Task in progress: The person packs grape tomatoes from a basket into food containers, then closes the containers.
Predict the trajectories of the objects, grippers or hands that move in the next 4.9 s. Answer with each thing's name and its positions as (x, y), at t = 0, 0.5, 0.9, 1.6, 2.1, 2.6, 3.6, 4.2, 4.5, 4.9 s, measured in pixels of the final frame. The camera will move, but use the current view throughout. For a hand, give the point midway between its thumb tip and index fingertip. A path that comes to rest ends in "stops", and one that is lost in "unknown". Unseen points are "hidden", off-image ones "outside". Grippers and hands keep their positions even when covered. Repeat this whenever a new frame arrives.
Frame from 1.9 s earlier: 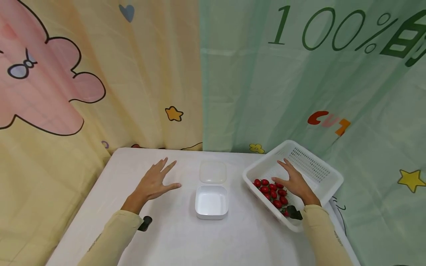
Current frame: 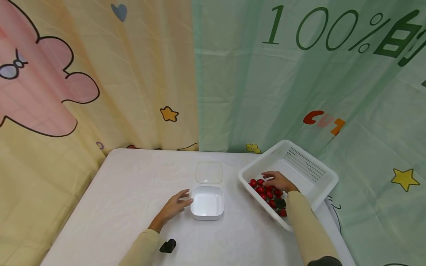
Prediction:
red grape tomato: (260, 182) (260, 182) (260, 184) (260, 184) (261, 181) (261, 177) (242, 180) (228, 187) (221, 190) (210, 196)
right hand: (262, 180) (260, 184) (259, 186) (259, 187) (260, 183) (259, 176) (241, 180) (225, 186) (219, 190) (208, 195)

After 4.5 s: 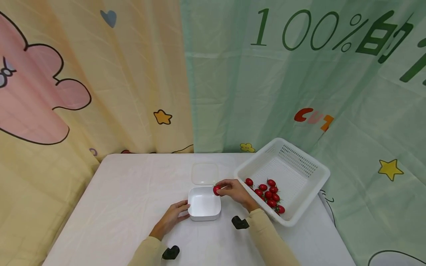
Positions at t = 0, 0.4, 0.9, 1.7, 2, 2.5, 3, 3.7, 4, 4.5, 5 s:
red grape tomato: (217, 190) (206, 196) (200, 201) (196, 212) stops
right hand: (215, 190) (204, 195) (197, 203) (194, 210) (201, 200) (218, 186) (229, 177) (243, 172) (246, 174) (248, 177) (247, 181)

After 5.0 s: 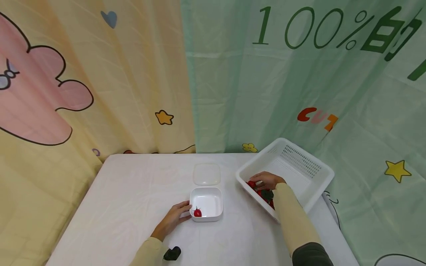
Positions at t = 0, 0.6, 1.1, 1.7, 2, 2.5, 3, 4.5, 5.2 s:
red grape tomato: (251, 184) (251, 183) (248, 180) (247, 180) (247, 178) (240, 178) (228, 185) (206, 207) (208, 214)
right hand: (249, 182) (249, 183) (246, 182) (246, 180) (246, 177) (239, 178) (225, 186) (204, 209) (204, 207)

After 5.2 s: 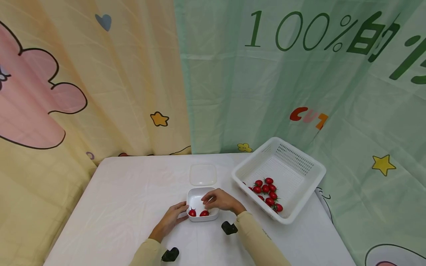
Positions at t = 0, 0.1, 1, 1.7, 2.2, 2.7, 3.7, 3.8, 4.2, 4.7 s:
red grape tomato: (251, 188) (251, 188) hidden hidden hidden hidden (246, 183) (246, 183) (245, 181) (243, 178)
right hand: (201, 206) (203, 204) (225, 180) (241, 173) (242, 176) (242, 179) stops

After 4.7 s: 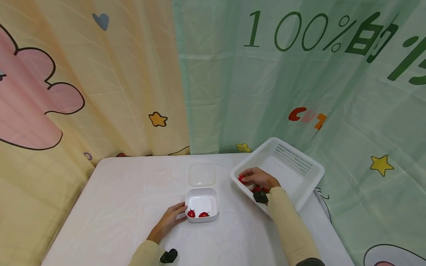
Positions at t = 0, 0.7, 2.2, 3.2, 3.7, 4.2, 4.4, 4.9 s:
red grape tomato: (242, 179) (239, 177) (213, 192) (202, 202) (196, 208) stops
right hand: (240, 180) (238, 177) (211, 193) (199, 204) (202, 201) (218, 187) (224, 183) (237, 179)

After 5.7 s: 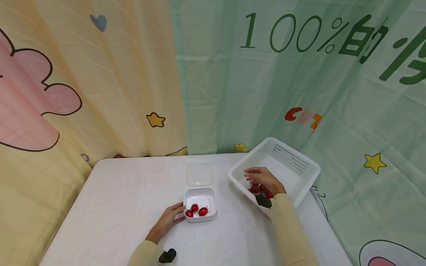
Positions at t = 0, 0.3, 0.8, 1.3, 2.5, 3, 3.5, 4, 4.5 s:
red grape tomato: (254, 189) (254, 189) (254, 189) (254, 189) (249, 187) (249, 187) (248, 185) (246, 183) (244, 180)
right hand: (245, 174) (246, 176) (246, 180) (246, 184) (247, 187) (247, 189) (245, 186) (244, 186) (242, 181)

